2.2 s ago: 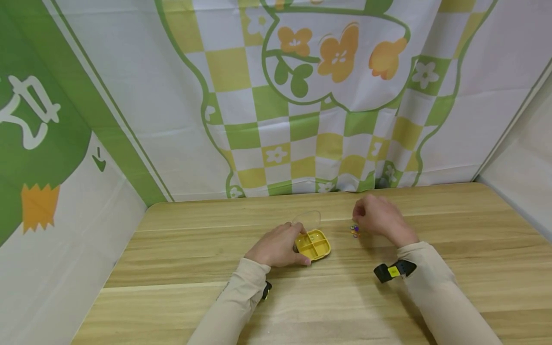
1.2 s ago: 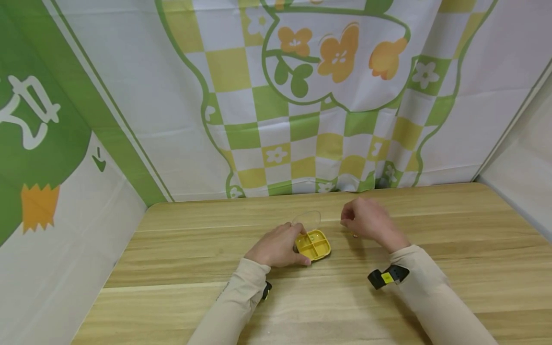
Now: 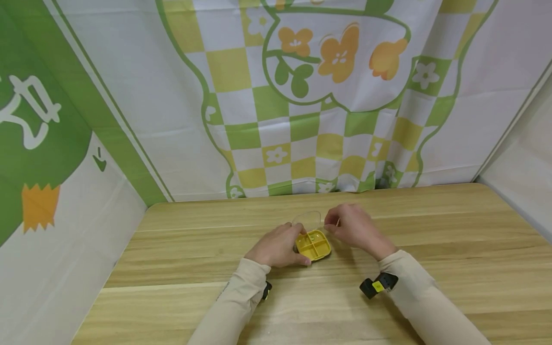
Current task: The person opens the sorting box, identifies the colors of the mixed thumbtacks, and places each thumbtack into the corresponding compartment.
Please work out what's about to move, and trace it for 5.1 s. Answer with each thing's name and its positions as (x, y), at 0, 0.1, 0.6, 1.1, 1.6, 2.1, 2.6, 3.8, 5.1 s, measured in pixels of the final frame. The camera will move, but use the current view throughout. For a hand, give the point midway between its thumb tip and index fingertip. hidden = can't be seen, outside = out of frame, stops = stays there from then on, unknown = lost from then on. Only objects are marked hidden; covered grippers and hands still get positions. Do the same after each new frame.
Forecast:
green thumbtack: (326, 226) (325, 226) (322, 228) (318, 233) (317, 235) stops
right hand: (318, 226) (317, 226) (314, 228) (311, 232) (310, 233) (310, 232) (309, 232) (308, 232) (314, 226)

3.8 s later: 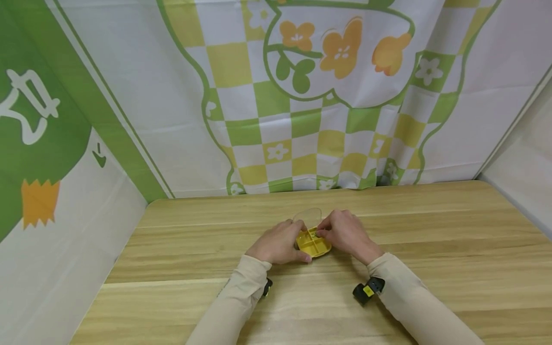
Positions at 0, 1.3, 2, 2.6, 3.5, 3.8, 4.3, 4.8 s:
right hand: (309, 230) (315, 224) (327, 215) (338, 216) (349, 227) (347, 230) stops

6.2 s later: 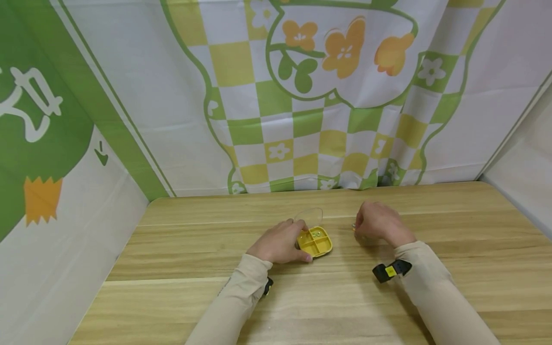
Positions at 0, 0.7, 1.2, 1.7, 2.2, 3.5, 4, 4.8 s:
orange-red thumbtack: (356, 234) (356, 231) (354, 228) (350, 226) (346, 225) (334, 228) (330, 231) (326, 237)
right hand: (348, 232) (347, 230) (350, 226) (342, 224) (336, 222) (326, 227) (322, 230) (318, 235)

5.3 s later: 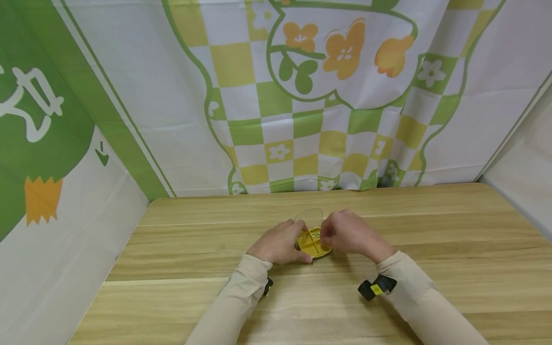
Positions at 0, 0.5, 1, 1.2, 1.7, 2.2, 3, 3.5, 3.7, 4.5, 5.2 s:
right hand: (314, 240) (313, 243) (313, 245) (312, 245) (312, 246) (312, 245) (315, 238) (318, 234) (320, 231) (336, 220) (347, 220)

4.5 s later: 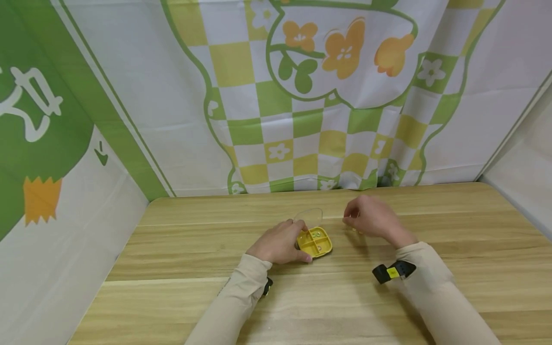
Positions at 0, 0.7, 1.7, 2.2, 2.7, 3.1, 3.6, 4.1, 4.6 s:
purple thumbtack: hidden (358, 228) (359, 229) (359, 228) (355, 226) (350, 224) (345, 224) (339, 225) (331, 232)
right hand: (336, 220) (346, 220) (352, 226) (351, 227) (348, 224) (342, 222) (336, 222) (330, 224) (324, 232)

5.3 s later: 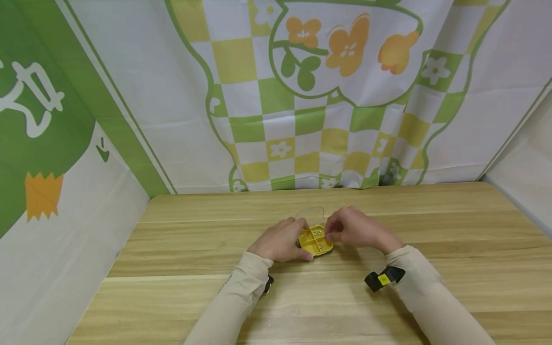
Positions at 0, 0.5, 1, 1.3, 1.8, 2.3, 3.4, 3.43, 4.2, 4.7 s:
right hand: (318, 237) (317, 239) (316, 242) (315, 242) (315, 242) (318, 235) (353, 225) (353, 225) (355, 230) (354, 230)

